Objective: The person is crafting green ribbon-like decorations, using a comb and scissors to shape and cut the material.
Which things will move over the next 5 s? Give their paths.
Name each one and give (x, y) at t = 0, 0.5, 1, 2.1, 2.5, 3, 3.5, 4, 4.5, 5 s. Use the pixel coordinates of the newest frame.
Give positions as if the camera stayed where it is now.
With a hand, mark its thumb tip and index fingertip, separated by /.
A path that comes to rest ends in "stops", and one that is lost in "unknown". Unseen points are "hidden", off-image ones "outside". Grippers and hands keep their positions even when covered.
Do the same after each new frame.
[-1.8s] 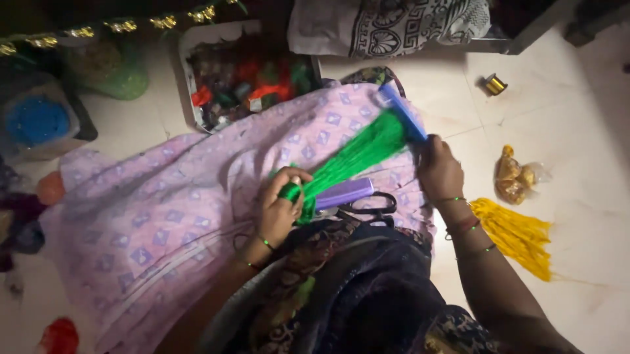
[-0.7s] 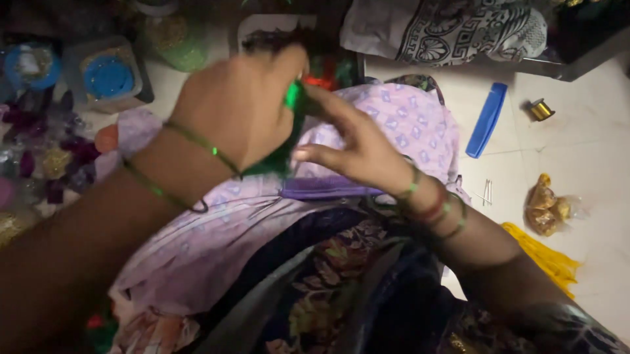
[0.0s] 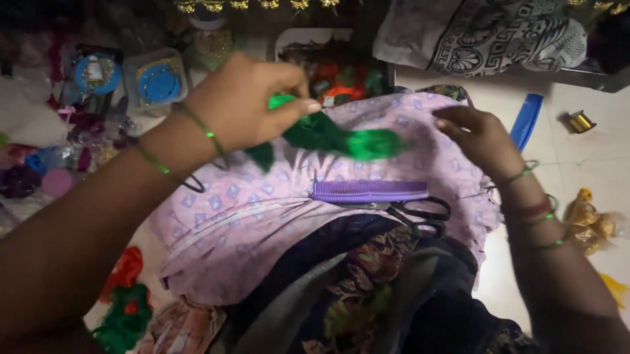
large green thread bundle: (310, 131) (294, 131) (291, 147) (282, 125) (295, 139) (286, 136) (275, 145) (289, 183) (294, 150) (320, 151)
thin green thread strand: hidden hidden hidden (372, 105) (349, 117) (362, 123) (365, 135) (354, 156) (373, 120) (340, 110)
left hand: (313, 110)/(300, 100) (305, 85)/(287, 64) (323, 61)/(332, 53) (320, 88)/(320, 78) (332, 119)/(331, 105) (314, 120)/(312, 112) (327, 107)/(325, 100) (348, 154)/(338, 159) (301, 111)/(306, 128) (325, 71)/(327, 88)
right hand: (437, 124)/(434, 115) (344, 119)/(339, 108) (318, 131)/(316, 117) (437, 124)/(433, 111) (369, 127)/(365, 120) (420, 133)/(416, 139) (422, 175)/(405, 122) (380, 162)/(373, 157) (461, 133)/(456, 135) (351, 149)/(340, 144)

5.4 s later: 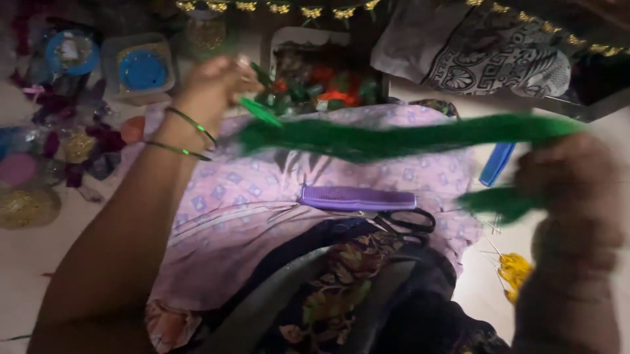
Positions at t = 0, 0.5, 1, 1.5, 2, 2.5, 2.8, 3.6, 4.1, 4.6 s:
large green thread bundle: (423, 139) (426, 122) (429, 102) (394, 126) (352, 162) (346, 150) (355, 151) (323, 157) (321, 146) (322, 150)
thin green thread strand: (256, 103) (96, 82) (181, 155) (182, 253) stops
left hand: (247, 68)/(253, 71) (150, 99)/(148, 99) (226, 202)/(195, 174) (347, 158)/(338, 153) (347, 149)/(328, 137) (325, 95)/(323, 92) (322, 130)/(315, 120) (353, 127)/(342, 126) (333, 126)/(327, 118) (334, 126)/(332, 120)

